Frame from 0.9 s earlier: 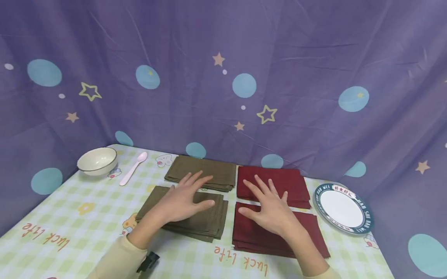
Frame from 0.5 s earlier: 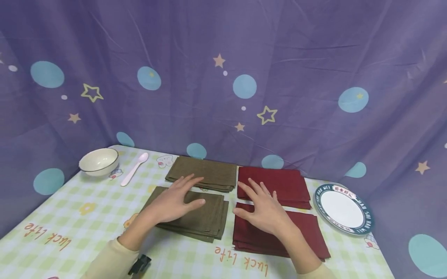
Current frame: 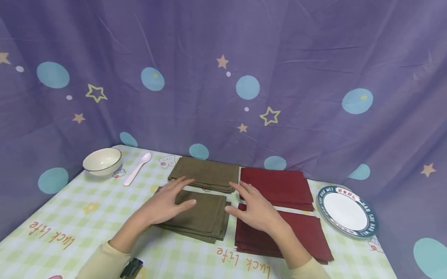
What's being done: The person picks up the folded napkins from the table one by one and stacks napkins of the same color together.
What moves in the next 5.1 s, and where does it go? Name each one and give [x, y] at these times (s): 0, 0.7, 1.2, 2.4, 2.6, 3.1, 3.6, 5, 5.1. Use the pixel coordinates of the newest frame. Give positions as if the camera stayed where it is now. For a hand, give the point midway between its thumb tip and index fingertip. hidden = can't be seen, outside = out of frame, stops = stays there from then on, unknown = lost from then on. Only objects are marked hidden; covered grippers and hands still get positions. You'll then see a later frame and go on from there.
folded olive green napkin: [187, 214] [187, 214] [187, 214] [186, 214] [185, 214] [185, 214] [184, 213] [200, 193] [201, 192]
left hand: [189, 190] [176, 190] [166, 186] [150, 197] [149, 196] [150, 196] [151, 193] [167, 174] [168, 174]
right hand: [223, 195] [216, 195] [215, 200] [216, 203] [216, 204] [214, 203] [214, 201] [230, 184] [230, 183]

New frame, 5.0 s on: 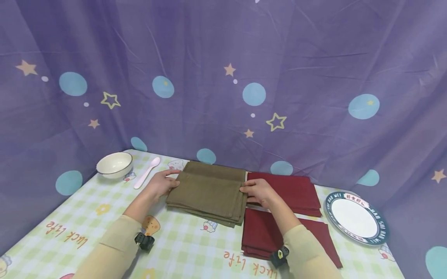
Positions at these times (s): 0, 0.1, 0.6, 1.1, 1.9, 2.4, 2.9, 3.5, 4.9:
folded olive green napkin: [207, 196] [208, 195] [210, 187] [211, 182] [211, 178] stops
left hand: [175, 178] [176, 177] [179, 171] [179, 167] [180, 165] [178, 165] [176, 165] [175, 165] [211, 196]
right hand: [236, 187] [236, 187] [237, 180] [237, 176] [236, 171] [240, 170] [250, 168] [257, 174] [286, 202]

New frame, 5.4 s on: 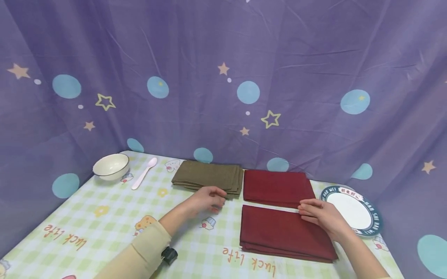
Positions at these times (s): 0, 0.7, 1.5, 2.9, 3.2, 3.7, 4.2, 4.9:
left hand: [219, 199] [230, 204] [236, 205] [240, 210] [241, 211] [242, 212] [241, 208] [241, 199]
right hand: [295, 203] [309, 209] [315, 214] [307, 222] [308, 222] [308, 224] [309, 219] [309, 211]

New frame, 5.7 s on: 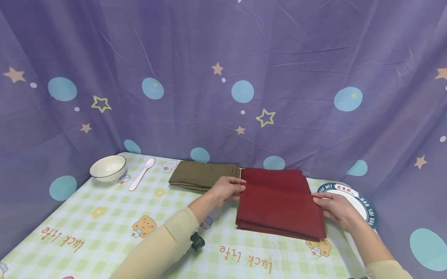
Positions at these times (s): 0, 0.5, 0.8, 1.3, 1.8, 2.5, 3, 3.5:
folded dark red napkin: [280, 209] [279, 202] [278, 197] [277, 192] [277, 187] stops
left hand: [241, 185] [241, 179] [241, 176] [240, 171] [240, 168] [239, 166] [234, 166] [228, 164]
right hand: [305, 199] [304, 192] [302, 188] [299, 180] [297, 175] [298, 172] [302, 174] [306, 168]

